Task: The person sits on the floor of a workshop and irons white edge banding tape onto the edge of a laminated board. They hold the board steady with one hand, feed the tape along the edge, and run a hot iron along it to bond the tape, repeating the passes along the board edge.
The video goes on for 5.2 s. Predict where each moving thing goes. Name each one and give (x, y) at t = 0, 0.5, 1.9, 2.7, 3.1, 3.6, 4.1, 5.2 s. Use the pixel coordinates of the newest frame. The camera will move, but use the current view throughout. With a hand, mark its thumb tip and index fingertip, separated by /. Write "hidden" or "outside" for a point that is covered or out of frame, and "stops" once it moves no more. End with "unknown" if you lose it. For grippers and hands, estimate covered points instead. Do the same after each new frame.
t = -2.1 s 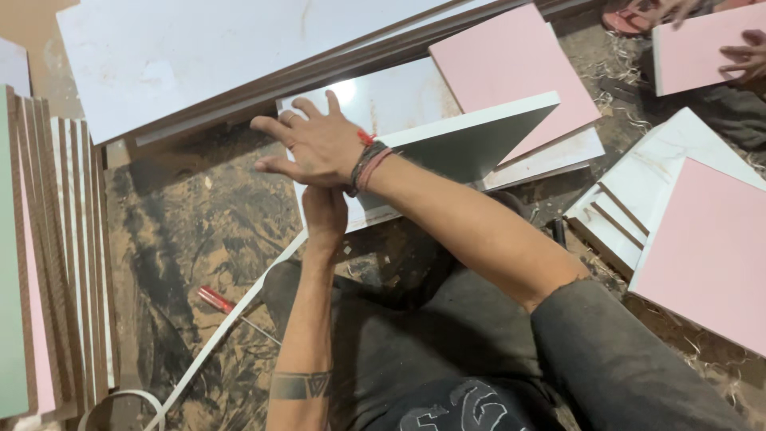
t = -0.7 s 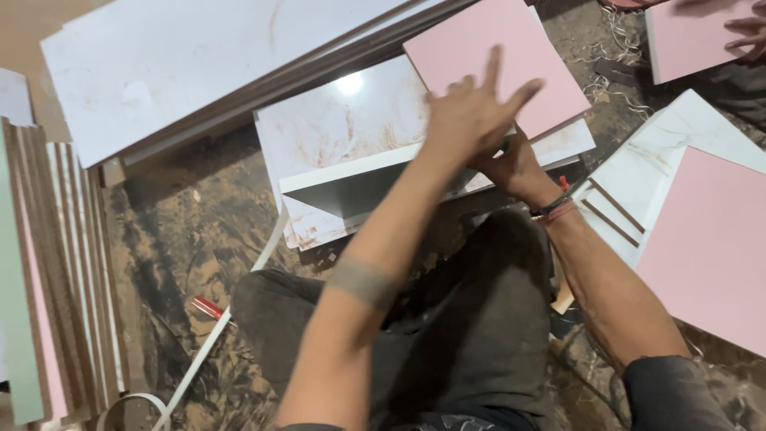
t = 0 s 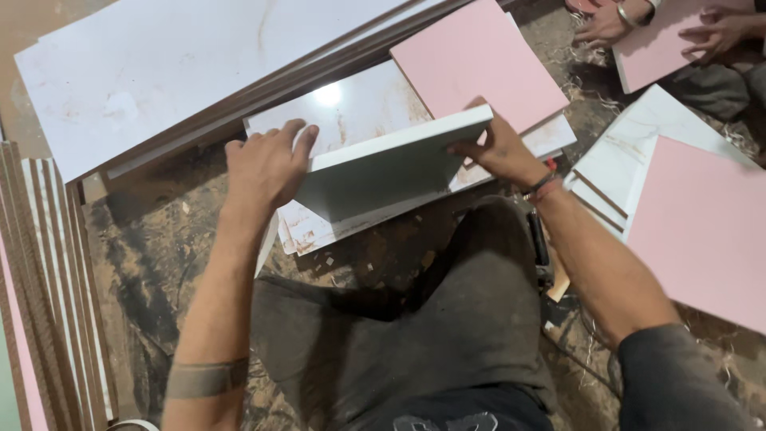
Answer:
green laminated board: (389, 170) (388, 176) (387, 179) (373, 174) (371, 179) (387, 176) (414, 165) (413, 170)
electric iron with black handle: (540, 245) (540, 245) (540, 245) (540, 245) (540, 245) (540, 245) (542, 251) (538, 99)
white edge banding tape: (266, 249) (207, 344) (219, 340) (258, 203) (272, 204) (244, 266) (256, 248) (253, 254)
left hand: (318, 129)/(308, 122) (299, 124)/(305, 124) (295, 197)/(277, 184) (266, 207)/(259, 192) (270, 213)/(264, 200) (380, 171)/(378, 157) (401, 153)/(399, 148) (406, 154)/(401, 147)
right hand: (455, 153)/(461, 125) (425, 93)/(422, 71) (332, 162)/(328, 130) (461, 141)/(463, 118) (452, 129)/(450, 111) (449, 139)/(448, 116) (520, 216)/(524, 224) (531, 33)/(546, 35)

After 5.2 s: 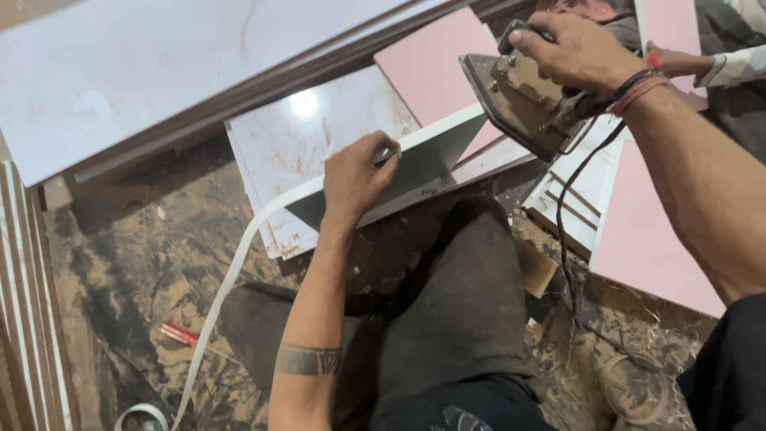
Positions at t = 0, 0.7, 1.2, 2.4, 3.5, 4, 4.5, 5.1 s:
green laminated board: (405, 170) (398, 173) (388, 182) (372, 181) (382, 186) (384, 185) (377, 185) (388, 178)
electric iron with black handle: (529, 98) (504, 101) (435, 130) (468, 112) (286, 197) (276, 203) (271, 207) (286, 195)
white edge banding tape: (239, 257) (235, 265) (228, 279) (208, 310) (177, 359) (182, 362) (175, 349) (207, 344)
left hand: (398, 154)/(393, 147) (392, 154)/(393, 151) (384, 159)/(383, 155) (300, 200)/(297, 196) (290, 192)/(292, 197) (294, 189)/(296, 195) (285, 182)/(279, 184) (296, 233)/(274, 210)
right hand: (516, 40)/(528, 44) (493, 47)/(506, 43) (415, 78)/(434, 66) (459, 58)/(479, 52) (278, 129)/(316, 116) (277, 131)/(312, 121) (275, 132)/(309, 123) (279, 130)/(311, 114)

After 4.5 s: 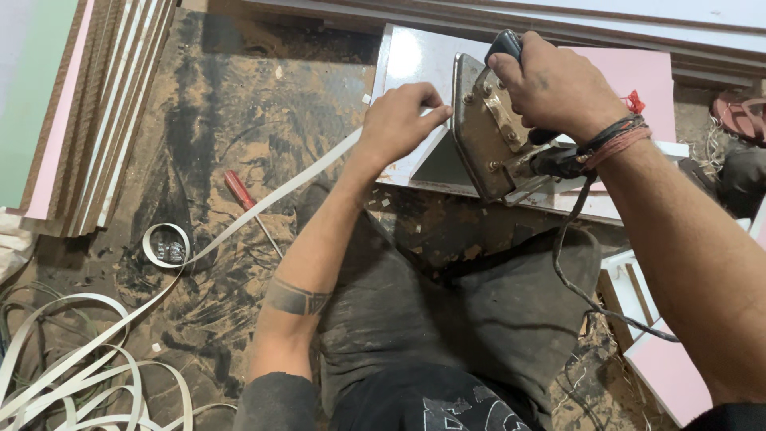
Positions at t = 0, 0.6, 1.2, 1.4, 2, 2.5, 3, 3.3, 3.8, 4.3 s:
green laminated board: (533, 165) (551, 165) (557, 162) (554, 165) (539, 162) (527, 164) (548, 159) (528, 159) (567, 160) (579, 168)
electric iron with black handle: (498, 123) (500, 122) (503, 124) (497, 122) (687, 149) (603, 135) (519, 127) (683, 148) outside (591, 318)
left hand: (447, 110)/(435, 109) (412, 163)/(407, 130) (441, 145)/(435, 135) (434, 145)/(434, 131) (435, 147)/(433, 136) (432, 147)/(431, 137) (420, 147)/(415, 138) (421, 147)/(421, 135) (412, 138)/(408, 110) (411, 130)/(409, 116)
right hand: (497, 57)/(521, 70) (493, 58)/(520, 62) (493, 57)/(522, 62) (477, 57)/(506, 66) (696, 120)/(688, 93) (591, 79)/(612, 83) (482, 66)/(508, 66) (676, 108)/(671, 100) (636, 393)/(635, 400) (586, 273)/(582, 286)

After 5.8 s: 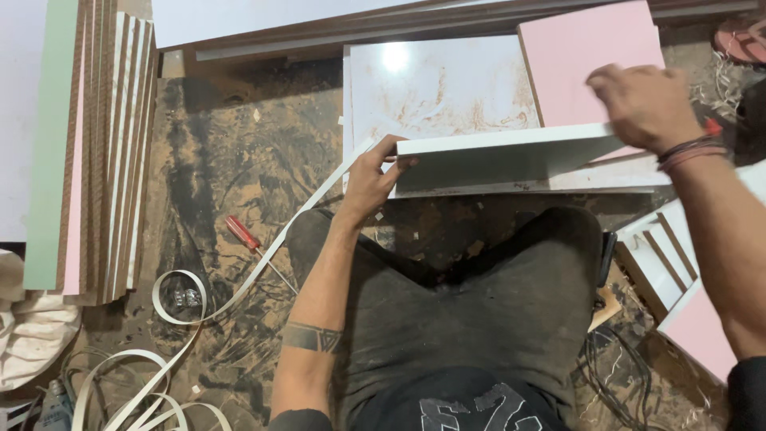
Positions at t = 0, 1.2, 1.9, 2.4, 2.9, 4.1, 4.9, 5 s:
green laminated board: (503, 158) (618, 119) (608, 136) (643, 130) (564, 218) outside outside outside
pink laminated board: (592, 74) (592, 74) (592, 74) (592, 74) (592, 74) (592, 74) (592, 74) (604, 90)
white edge banding tape: (279, 239) (279, 239) (279, 239) (279, 239) (279, 239) (279, 239) (348, 189) (365, 156)
left hand: (414, 156)/(411, 146) (439, 105)/(425, 89) (420, 93)/(419, 92) (407, 88)/(375, 56) (376, 193)/(391, 199) (452, 223)/(449, 213) (359, 178)/(349, 154) (343, 173)/(326, 147)
right hand: (599, 83)/(593, 81) (589, 115)/(580, 96) (581, 109)/(574, 107) (491, 111)/(477, 105) (614, 180)/(592, 189) (763, 368)/outside (605, 225)/(608, 213) (561, 178)/(588, 149)

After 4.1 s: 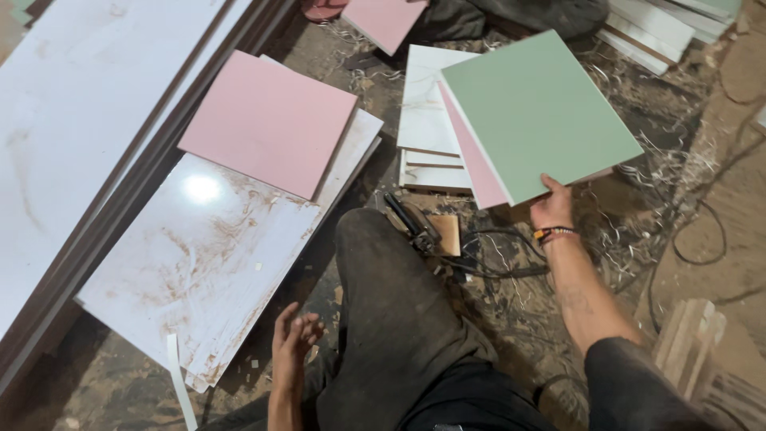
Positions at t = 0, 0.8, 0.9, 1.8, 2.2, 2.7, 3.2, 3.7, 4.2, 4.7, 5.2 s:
green laminated board: (539, 115) (447, 177) stops
pink laminated board: (268, 123) (268, 123) (275, 130) (268, 182) (250, 215) (235, 256) (218, 282) (203, 282) (197, 280) (215, 263) (207, 268)
white edge banding tape: (181, 383) (179, 422) (170, 374) outside outside outside outside (43, 415) (40, 401) outside outside
left hand: (297, 316)/(295, 305) (205, 368)/(173, 366) (189, 381)/(148, 386) (167, 388)/(160, 384) outside (112, 374)/(82, 358) (129, 366)/(119, 341) (120, 362)/(111, 338) (102, 368)/(80, 343) (197, 231)/(195, 224) (203, 232)/(197, 232)
right hand: (542, 167)/(546, 153) (379, 197)/(377, 183) (324, 201)/(318, 165) (308, 228)/(275, 226) (282, 252)/(250, 255) (191, 286)/(178, 272) (191, 300)/(158, 253) (180, 285)/(162, 269) (244, 182)/(231, 166) (256, 179)/(239, 161) (381, 195)/(384, 214)

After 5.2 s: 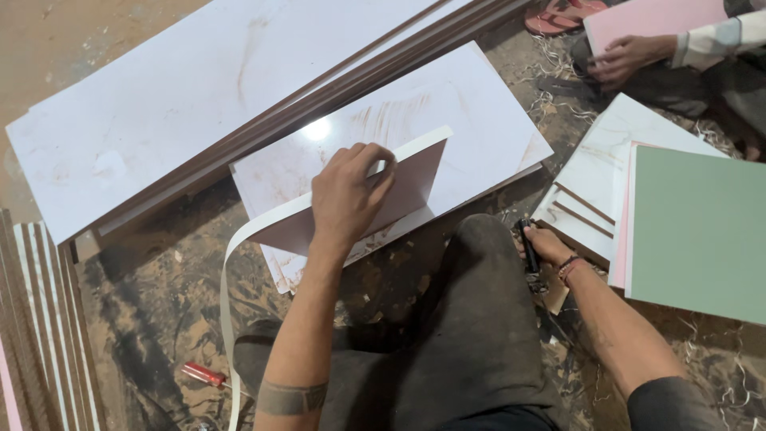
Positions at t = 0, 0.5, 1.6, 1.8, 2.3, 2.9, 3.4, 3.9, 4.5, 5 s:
pink laminated board: (371, 198) (355, 209) (349, 216) (346, 221) (346, 208) (331, 220) (335, 214) (336, 213) (338, 214) (348, 212)
electric iron with black handle: (537, 261) (553, 186) (336, 183) (331, 184) (459, 121) (271, 211) (228, 224) (217, 231) (232, 226) (234, 225)
white edge banding tape: (231, 249) (219, 273) (274, 210) (276, 207) (272, 205) outside outside outside outside outside
left hand: (394, 167)/(388, 165) (400, 164)/(388, 162) (272, 217)/(269, 213) (269, 217)/(267, 210) (270, 211)/(268, 200) (246, 225)/(239, 211) (232, 211)/(238, 210) (256, 205)/(261, 212) (257, 219)/(255, 208) (257, 224)/(255, 220)
right hand: (514, 216)/(506, 233) (552, 149)/(558, 158) (303, 108)/(337, 93) (303, 117)/(332, 99) (450, 33)/(477, 39) (251, 125)/(294, 125) (211, 135)/(260, 142) (208, 136)/(253, 137) (215, 138)/(259, 132) (209, 143)/(254, 137)

